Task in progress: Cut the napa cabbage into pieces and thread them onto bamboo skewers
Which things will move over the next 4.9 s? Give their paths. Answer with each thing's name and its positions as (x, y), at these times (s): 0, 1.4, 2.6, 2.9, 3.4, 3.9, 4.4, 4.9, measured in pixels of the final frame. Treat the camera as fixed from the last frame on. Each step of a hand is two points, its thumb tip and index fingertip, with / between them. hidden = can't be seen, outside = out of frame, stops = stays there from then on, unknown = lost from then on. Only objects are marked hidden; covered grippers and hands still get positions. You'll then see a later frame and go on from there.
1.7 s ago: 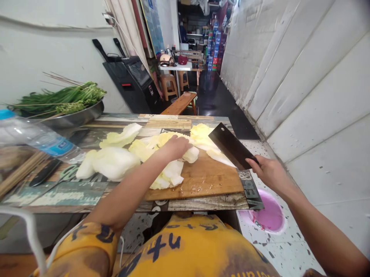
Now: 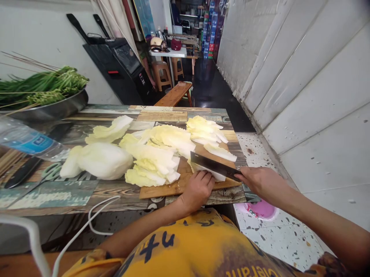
black cleaver: (216, 167) (224, 143) (226, 147) (234, 141) (224, 154) (218, 158) (210, 160) (205, 158)
napa cabbage leaf: (175, 141) (177, 141) (171, 136) (193, 143) (202, 160) (203, 163) (202, 167) (202, 166)
left hand: (211, 185)/(214, 179) (181, 151)/(184, 151) (184, 150)/(185, 151) (202, 158)/(203, 157) (212, 176)/(215, 171) (202, 173)/(207, 169) (202, 174)/(204, 170) (201, 173)/(204, 170)
right hand: (236, 175)/(246, 178) (239, 154)/(247, 161) (244, 162)/(247, 168) (248, 159)/(255, 169) (242, 169)/(250, 175) (238, 169)/(245, 173) (231, 171)/(238, 173) (224, 168)/(230, 168)

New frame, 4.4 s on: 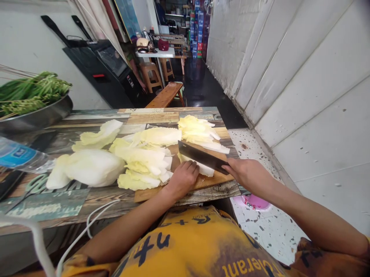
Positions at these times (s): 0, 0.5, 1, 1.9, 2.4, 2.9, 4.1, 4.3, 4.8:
black cleaver: (203, 158) (198, 155) (202, 138) (206, 137) (209, 137) (201, 149) (203, 140) (200, 132) (198, 136)
napa cabbage leaf: (197, 165) (196, 164) (188, 158) hidden hidden hidden hidden hidden hidden
napa cabbage leaf: (161, 136) (161, 136) (161, 136) (157, 136) (192, 150) (193, 157) (185, 156) (157, 143) hidden
left hand: (196, 172)/(198, 168) (196, 171)/(198, 168) (188, 163)/(190, 162) (171, 144)/(172, 142) (191, 160)/(193, 159) (199, 170)/(201, 164) (189, 166)/(197, 160) (160, 150)/(166, 148) (129, 123)/(131, 118)
right hand: (223, 166)/(230, 167) (217, 164)/(223, 163) (218, 143)/(224, 144) (220, 145)/(225, 148) (223, 142)/(227, 145) (221, 158)/(227, 161) (217, 145)/(223, 146) (213, 137)/(219, 138) (211, 141)/(218, 141)

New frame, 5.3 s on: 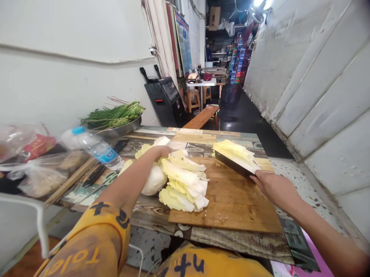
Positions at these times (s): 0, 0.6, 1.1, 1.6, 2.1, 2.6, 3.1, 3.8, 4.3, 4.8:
black cleaver: (234, 165) (236, 164) (250, 163) (256, 172) (265, 176) (275, 181) (257, 200) (246, 213) (241, 211) (244, 206)
napa cabbage leaf: hidden (173, 120) (221, 151) (219, 176) (225, 176) (235, 185) (230, 208) (229, 214) stops
right hand: (253, 177)/(261, 181) (253, 177)/(261, 180) (264, 176)/(267, 183) (277, 192)/(282, 205) (286, 202)/(294, 217) (295, 206)/(304, 224) (298, 237)/(311, 253) (280, 234)/(292, 240) (274, 229)/(287, 234) (272, 222)/(285, 224)

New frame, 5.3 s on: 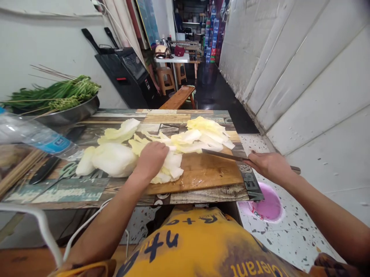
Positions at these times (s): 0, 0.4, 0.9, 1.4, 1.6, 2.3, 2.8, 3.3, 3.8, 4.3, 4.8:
black cleaver: (225, 156) (227, 157) (228, 140) (214, 160) (212, 161) (219, 142) (220, 143) (223, 140) (208, 154) (210, 157) (204, 153)
napa cabbage leaf: (190, 147) (197, 146) (213, 162) (210, 168) (209, 167) (160, 136) hidden hidden hidden hidden hidden
napa cabbage leaf: (186, 137) (186, 137) (186, 137) (186, 137) (186, 137) (186, 137) (188, 135) (194, 135) (200, 162) (204, 164) (204, 164)
left hand: (166, 150)/(167, 154) (195, 149)/(196, 152) (209, 169)/(208, 170) (208, 175)/(209, 173) (209, 175)/(209, 172) (161, 142)/(165, 142) (194, 144)/(192, 143) (190, 147)/(192, 148) (201, 173)/(202, 171) (204, 171)/(206, 171) (205, 171)/(206, 170)
right hand: (245, 162)/(255, 163) (249, 164)/(258, 164) (244, 150)/(250, 155) (233, 168)/(241, 172) (231, 169)/(238, 170) (233, 149)/(238, 150) (234, 150)/(241, 153) (236, 147)/(242, 153) (229, 162)/(234, 164) (229, 163)/(233, 162) (222, 161)/(228, 161)

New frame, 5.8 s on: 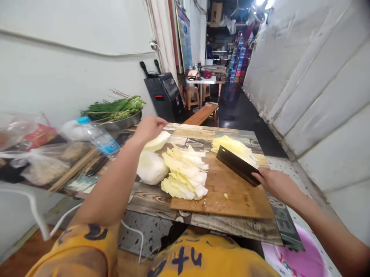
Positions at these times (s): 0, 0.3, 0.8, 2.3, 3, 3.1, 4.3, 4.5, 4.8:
black cleaver: (238, 165) (239, 168) (239, 165) (261, 170) (261, 170) (260, 170) (263, 168) (259, 164) (257, 164)
napa cabbage leaf: (157, 141) (159, 139) (166, 120) (231, 194) (235, 154) (235, 175) (237, 168) stops
napa cabbage leaf: hidden hidden (166, 123) (231, 199) (236, 197) (236, 197) (232, 187) stops
left hand: (164, 128)/(168, 127) (162, 146)/(162, 138) (167, 116)/(167, 118) (232, 196)/(233, 193) (231, 172)/(232, 168) (232, 195)/(236, 192) (237, 204)/(238, 203) stops
right hand: (254, 173)/(262, 178) (254, 177)/(262, 181) (255, 175)/(262, 181) (276, 191)/(278, 203) (277, 191)/(278, 202) (276, 190)/(278, 203) (281, 191)/(282, 198) (272, 189)/(273, 195) (272, 189)/(274, 197)

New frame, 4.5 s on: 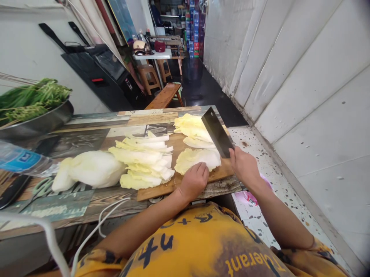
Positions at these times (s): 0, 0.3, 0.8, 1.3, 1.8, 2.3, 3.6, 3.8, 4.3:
black cleaver: (217, 132) (216, 133) (199, 157) (202, 149) (200, 152) (194, 149) (206, 133) (216, 130) (171, 115)
napa cabbage leaf: (197, 159) (195, 160) (195, 160) (195, 157) (195, 158) (195, 159) (195, 159) (149, 144) (120, 152)
left hand: (205, 172)/(207, 170) (205, 175)/(206, 172) (200, 175)/(202, 169) (202, 168)/(203, 165) (202, 170)/(204, 165) (203, 170)/(204, 166) (199, 157)/(200, 156) (174, 146)/(178, 144) (136, 163)/(145, 152)
right hand: (229, 151)/(232, 156) (229, 151)/(232, 157) (220, 159)/(226, 158) (222, 153)/(230, 155) (221, 157)/(227, 156) (212, 154)/(218, 152) (224, 143)/(230, 147) (231, 143)/(237, 150) (189, 123)/(198, 126)

